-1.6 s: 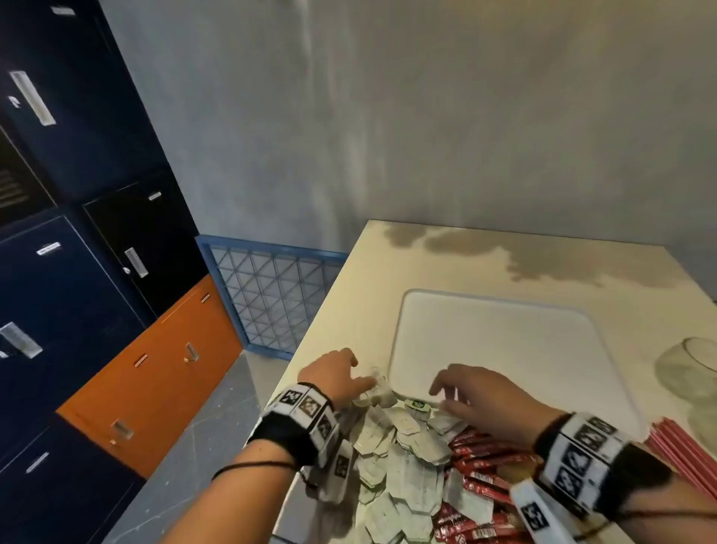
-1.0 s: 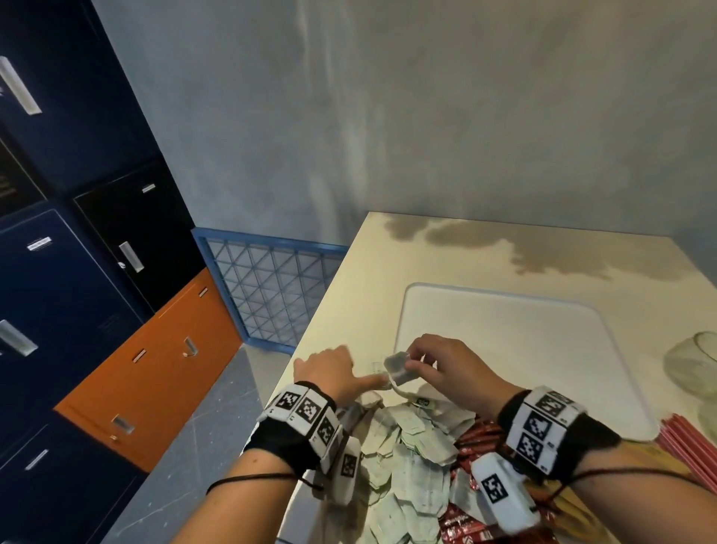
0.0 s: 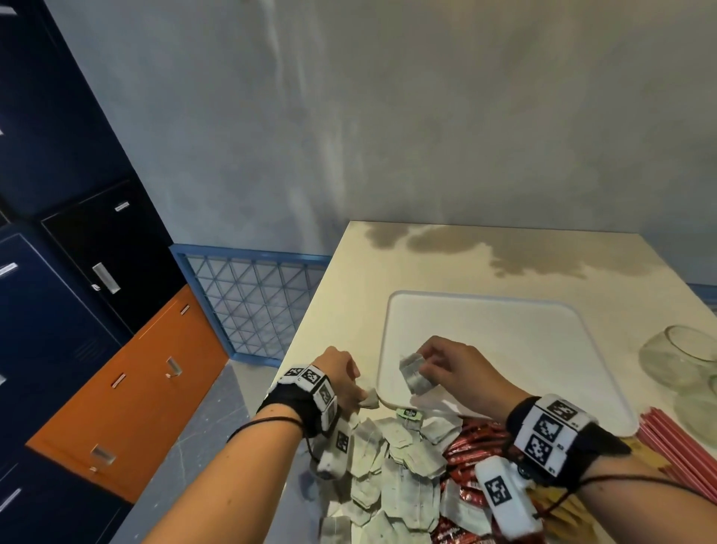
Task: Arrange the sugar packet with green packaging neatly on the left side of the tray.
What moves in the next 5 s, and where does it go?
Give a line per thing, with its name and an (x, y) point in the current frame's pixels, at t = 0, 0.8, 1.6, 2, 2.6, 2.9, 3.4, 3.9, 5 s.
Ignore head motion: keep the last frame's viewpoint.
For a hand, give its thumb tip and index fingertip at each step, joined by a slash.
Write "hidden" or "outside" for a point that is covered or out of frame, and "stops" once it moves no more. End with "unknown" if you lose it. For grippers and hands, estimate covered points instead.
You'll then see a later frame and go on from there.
green-label packet: (416, 374) (418, 337) (417, 294) (407, 303) (402, 289) (407, 287) (414, 294) (420, 300) hidden
green-label packet: (369, 398) (392, 320) (395, 280) (369, 284) (373, 284) (382, 280) (402, 273) (389, 285) (392, 279)
green-label packet: hidden hidden hidden hidden (387, 300) (391, 297) (396, 291) (402, 285) (404, 289)
left hand: (363, 396)/(355, 378) (408, 334)/(415, 330) (413, 293)/(412, 289) (384, 289)/(383, 294) (383, 299)/(389, 294) (397, 288)/(401, 288) (417, 279)/(420, 279) (401, 288)/(405, 294) (389, 289)/(391, 277)
right hand: (424, 368)/(418, 362) (419, 325)/(419, 315) (431, 283)/(424, 278) (412, 290)/(411, 294) (407, 270)/(408, 272) (414, 279)/(417, 285) (424, 273)/(414, 281) (428, 288)/(428, 294) (403, 277)/(406, 281)

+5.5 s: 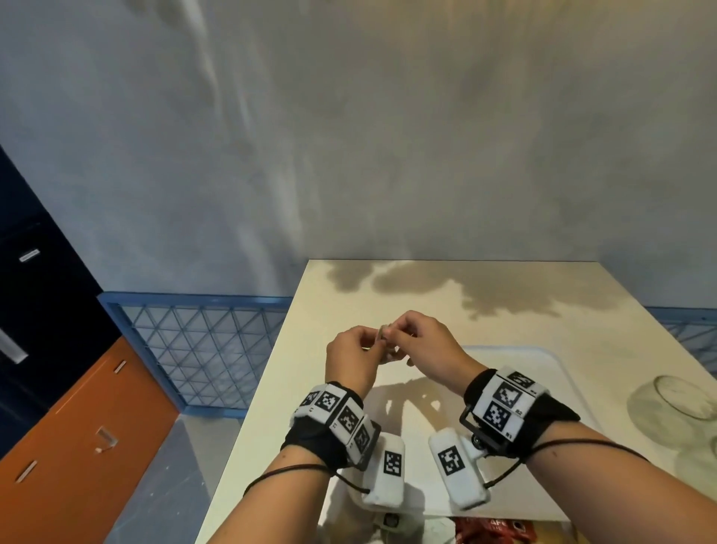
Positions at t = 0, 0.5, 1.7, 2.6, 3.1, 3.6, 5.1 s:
green-label packet: hidden (405, 367) (407, 343) stops
green-label packet: hidden hidden hidden (377, 507) (383, 528) (349, 500) (335, 426)
left hand: (385, 339)/(385, 340) (370, 360)/(360, 338) (368, 457)/(360, 433) (376, 510)/(370, 479) outside/(400, 536) (369, 508)/(369, 523) (354, 431)/(352, 439)
right hand: (386, 328)/(392, 336) (417, 360)/(417, 366) (401, 460)/(402, 459) outside/(382, 519) (387, 542)/outside outside (376, 541)/(381, 501)

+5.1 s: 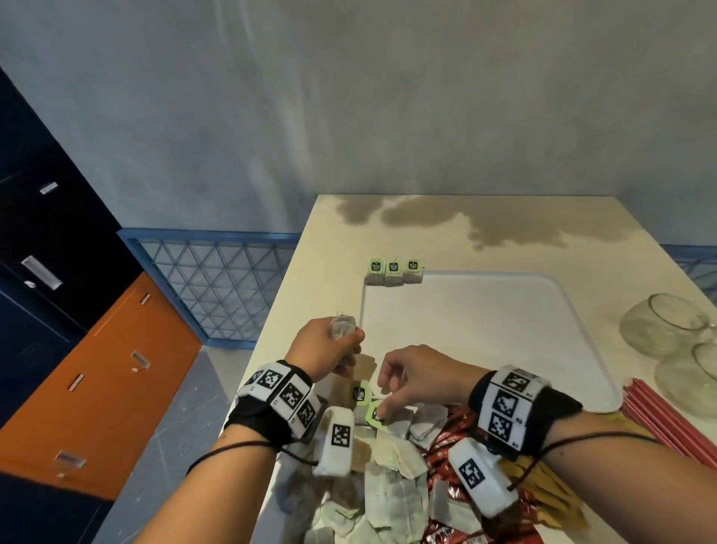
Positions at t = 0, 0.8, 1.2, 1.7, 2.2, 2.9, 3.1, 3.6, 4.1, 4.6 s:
green-label packet: (380, 416) (381, 317) (373, 276) (372, 269) stops
green-label packet: hidden hidden hidden (365, 282) (402, 294) (396, 308) (401, 288) (393, 278) (392, 269) (392, 269)
green-label packet: hidden hidden hidden hidden hidden hidden hidden (364, 284) (399, 283) (398, 285)
green-label packet: (343, 329) (335, 308) (333, 294) (345, 289) (377, 286) (353, 286) (352, 291) (347, 284) (359, 277) (374, 283)
left hand: (361, 333)/(358, 339) (353, 312)/(351, 318) (343, 301)/(350, 302) (366, 295)/(365, 287) (405, 291)/(403, 290) (375, 290)/(376, 295) (360, 307)/(370, 304) (359, 288)/(363, 285) (377, 278)/(381, 283) (402, 282)/(400, 288)
right hand: (378, 416)/(383, 389) (388, 311)/(390, 319) (381, 271)/(382, 271) (366, 275)/(369, 276) (405, 285)/(408, 294) (401, 292)/(405, 300) (406, 278)/(408, 283) (398, 263)/(401, 262) (405, 274)/(413, 280) (404, 278)/(395, 286)

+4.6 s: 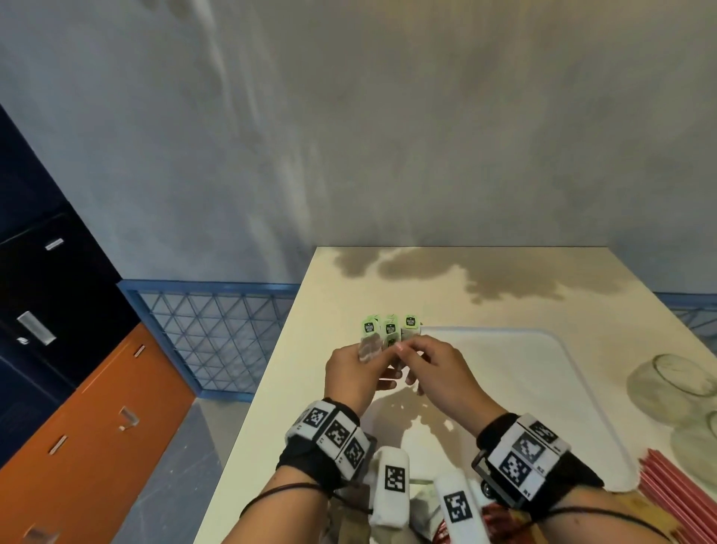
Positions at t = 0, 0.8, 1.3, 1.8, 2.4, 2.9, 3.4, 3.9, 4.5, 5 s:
green-label packet: (394, 350) (418, 344) (409, 333) (408, 326) (408, 326) (409, 330) (409, 333) (409, 335) stops
green-label packet: (370, 348) (356, 358) (354, 355) (387, 352) (377, 353) (375, 358) (373, 340) stops
left hand: (399, 347)/(396, 353) (351, 356)/(367, 361) (359, 364)/(359, 357) (388, 361)/(386, 353) (378, 369)/(378, 376) (358, 364)/(348, 348) (368, 355)/(374, 345) (366, 355)/(371, 343) (306, 502)/(326, 464) outside/(346, 513)
right hand: (401, 343)/(391, 351) (423, 342)/(427, 345) (412, 327)/(419, 321) (392, 345)/(397, 350) (391, 355)/(391, 350) (376, 345)/(379, 348) (396, 319)/(394, 315) (412, 338)/(418, 328) (383, 471)/(381, 465) (388, 475)/(387, 467)

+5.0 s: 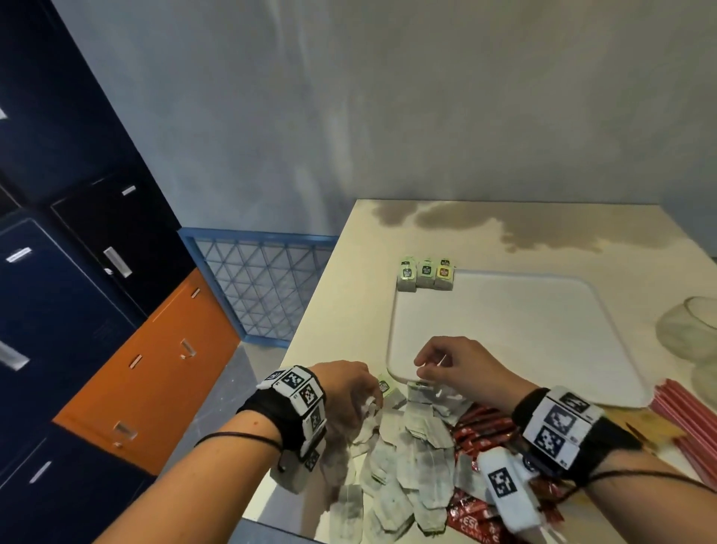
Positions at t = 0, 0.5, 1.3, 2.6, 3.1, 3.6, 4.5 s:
green-label packet: hidden (394, 342) (440, 318) (427, 278) stops
green-label packet: hidden (376, 340) (399, 300) (381, 276) (389, 274) (403, 289) (414, 289)
left hand: (355, 422)/(380, 403) (394, 354)/(384, 346) (409, 309)/(407, 317) (389, 286)/(395, 286) (409, 283)/(411, 283) (415, 294)/(421, 298) (436, 303)/(441, 307)
right hand: (419, 371)/(418, 366) (388, 371)/(390, 359) (449, 312)/(455, 324) (430, 275)/(434, 273) (429, 266)/(430, 267) (452, 306)/(459, 313) (447, 294)/(449, 298)

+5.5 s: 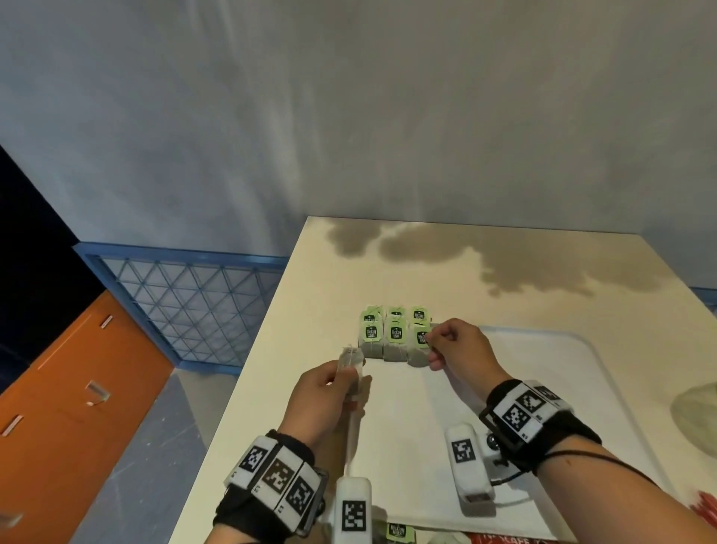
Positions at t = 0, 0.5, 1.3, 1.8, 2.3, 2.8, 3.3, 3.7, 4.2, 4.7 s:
green-label packet: (351, 362) (382, 377) (387, 396) (373, 362) (371, 347) stops
left hand: (349, 371)/(361, 380) (388, 388)/(388, 371) (378, 396)/(387, 399) (349, 371)/(349, 361) (366, 358)/(367, 344) (365, 404)/(355, 388) outside outside outside outside/(315, 517)
right hand: (430, 339)/(432, 340) (391, 367)/(399, 373) (396, 383)/(402, 385) (383, 349)/(387, 353) (416, 330)/(416, 318) (402, 414)/(403, 399) outside outside outside outside

